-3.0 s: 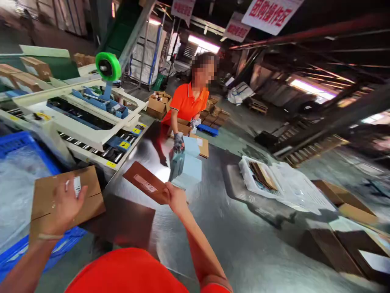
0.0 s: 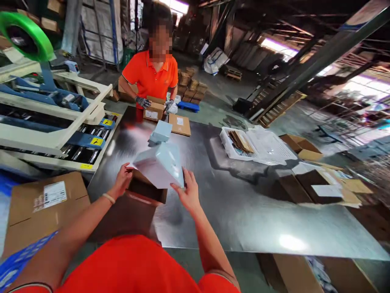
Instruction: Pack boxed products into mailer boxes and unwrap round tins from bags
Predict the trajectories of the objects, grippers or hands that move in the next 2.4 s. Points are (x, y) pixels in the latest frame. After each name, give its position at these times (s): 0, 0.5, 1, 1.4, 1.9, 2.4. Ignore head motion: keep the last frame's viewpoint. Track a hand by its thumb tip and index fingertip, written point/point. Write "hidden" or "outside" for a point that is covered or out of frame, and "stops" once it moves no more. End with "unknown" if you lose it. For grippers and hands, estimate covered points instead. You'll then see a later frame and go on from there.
brown cardboard mailer box: (146, 190) (150, 195) (149, 188) (150, 189) (118, 134) hidden
brown cardboard mailer box: (48, 210) (48, 210) (48, 210) (48, 210) (55, 206) (69, 202)
light blue product box: (160, 165) (150, 193) hidden hidden hidden hidden
left hand: (132, 172)/(130, 165) (143, 182)/(139, 183) (141, 186)/(137, 178) (138, 180)/(135, 172) (43, 215)/(35, 219) (42, 210)/(51, 208)

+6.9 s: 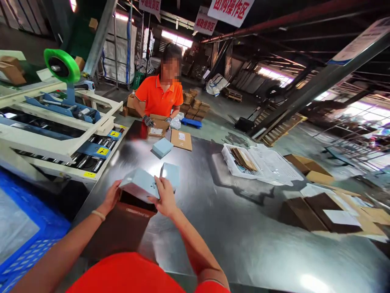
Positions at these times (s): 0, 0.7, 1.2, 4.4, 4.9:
light blue product box: (141, 185) (140, 202) hidden hidden hidden
white paper slip: (341, 217) (341, 217) (341, 217) (341, 217) outside
right hand: (150, 197)/(153, 176) (148, 206)/(149, 206) (142, 220)/(148, 201) unknown

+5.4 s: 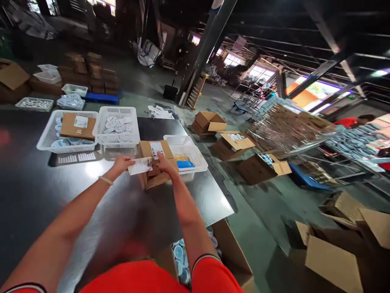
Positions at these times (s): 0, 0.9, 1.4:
white paper slip: (140, 166) (172, 153) (174, 134)
left hand: (139, 160)/(132, 163) (164, 157)/(154, 163) (160, 148)/(152, 151)
right hand: (155, 164)/(153, 155) (166, 148)/(163, 144) (178, 132)/(178, 135)

